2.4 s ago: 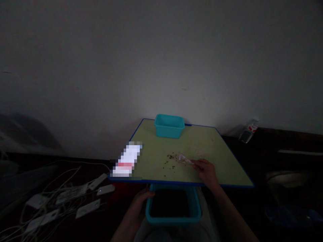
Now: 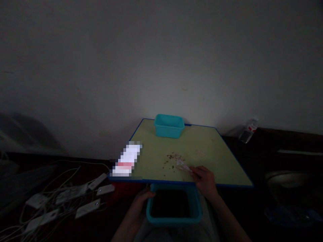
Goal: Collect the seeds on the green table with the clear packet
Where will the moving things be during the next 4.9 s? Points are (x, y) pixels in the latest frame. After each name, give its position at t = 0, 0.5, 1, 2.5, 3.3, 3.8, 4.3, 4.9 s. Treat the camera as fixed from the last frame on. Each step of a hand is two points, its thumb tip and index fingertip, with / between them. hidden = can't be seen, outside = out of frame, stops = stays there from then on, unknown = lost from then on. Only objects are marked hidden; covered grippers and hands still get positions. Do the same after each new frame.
clear plastic packet: (183, 165) (190, 158) (198, 164) (181, 162) (166, 174) (176, 161) (175, 161) (170, 159)
teal plastic tub with dark contents: (174, 204) (173, 205) (176, 206) (170, 203) (164, 202) (161, 201) (154, 200) (153, 200)
left hand: (156, 193)/(159, 187) (156, 193)/(158, 187) (159, 194)/(163, 187) (153, 191)/(155, 187) (148, 189)/(152, 183) (145, 188)/(148, 181) (138, 189)/(140, 185) (137, 189)/(140, 187)
right hand: (194, 173)/(189, 168) (199, 166)/(196, 162) (207, 174)/(203, 170) (190, 171)/(186, 166) (178, 180)/(173, 176) (186, 170)/(182, 164) (184, 169)/(180, 163) (180, 167)/(176, 162)

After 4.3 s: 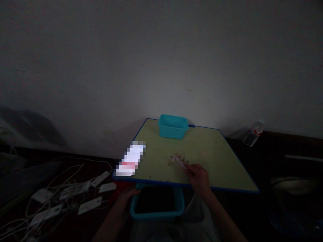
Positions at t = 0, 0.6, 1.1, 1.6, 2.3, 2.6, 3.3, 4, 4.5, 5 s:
clear plastic packet: (180, 162) (174, 161) (166, 173) (167, 170) (156, 175) (159, 175) (195, 162) (189, 161) (185, 158) (185, 158)
teal plastic tub with dark contents: (157, 202) (157, 201) (156, 201) (156, 202) (155, 202) (156, 202) (166, 207) stops
left hand: (142, 189)/(144, 186) (141, 189)/(144, 188) (142, 190)/(145, 183) (140, 190)/(144, 183) (140, 190)/(142, 186) (141, 190)/(144, 187) (149, 193)/(151, 189) (150, 193)/(154, 187) stops
right hand: (189, 171)/(184, 165) (184, 169)/(180, 164) (178, 179)/(173, 175) (178, 177)/(174, 172) (169, 178)/(164, 174) (173, 178)/(168, 174) (205, 168)/(202, 165) (200, 168)/(197, 164) (196, 164)/(192, 160) (195, 164)/(192, 160)

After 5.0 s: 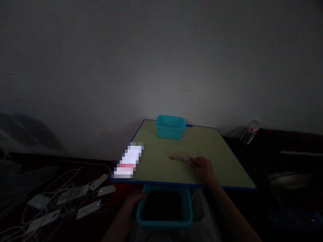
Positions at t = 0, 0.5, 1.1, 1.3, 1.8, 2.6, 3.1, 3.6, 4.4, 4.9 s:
clear plastic packet: (183, 158) (180, 157) (177, 158) (176, 156) (172, 156) (171, 158) (174, 154) (167, 170) (188, 168) (169, 169)
right hand: (193, 163)/(189, 160) (189, 164)/(187, 161) (186, 162)/(183, 159) (186, 162)/(183, 158) (181, 161)/(178, 157) (181, 163)/(178, 160) (184, 158)/(178, 153) (177, 173)/(173, 168) (197, 171)/(192, 165) (175, 176)/(174, 174)

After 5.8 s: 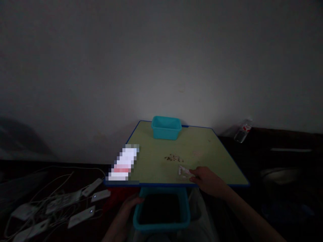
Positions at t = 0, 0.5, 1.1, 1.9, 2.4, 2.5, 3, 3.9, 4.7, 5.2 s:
clear plastic packet: (184, 173) (196, 166) (193, 164) (193, 167) (190, 170) (189, 170) (187, 166) (184, 160) (180, 158) (180, 159)
right hand: (193, 179)/(191, 177) (205, 170)/(200, 165) (201, 167)/(198, 165) (202, 169)/(197, 164) (200, 173)/(194, 168) (199, 173)/(193, 168) (197, 165)/(191, 161) (192, 155)/(186, 153) (187, 151)/(181, 151) (187, 151)/(181, 151)

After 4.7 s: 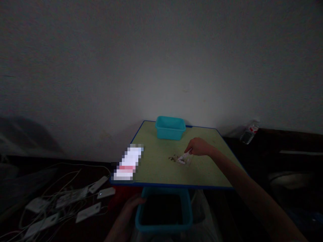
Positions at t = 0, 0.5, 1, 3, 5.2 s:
clear plastic packet: (185, 159) (184, 159) (184, 159) (189, 171) (204, 148)
right hand: (191, 152)/(186, 151) (191, 152)/(185, 152) (191, 153)/(185, 152) (198, 173)/(194, 167) (210, 146)/(205, 144)

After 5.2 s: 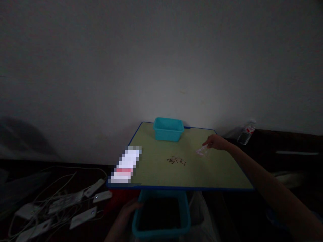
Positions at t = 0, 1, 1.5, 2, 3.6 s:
clear plastic packet: (202, 150) (174, 150) (170, 156) (170, 158) (175, 164)
right hand: (208, 147)/(204, 145) (183, 154)/(180, 152) (178, 161)/(176, 159) (178, 162)/(175, 160) (184, 169)/(181, 166)

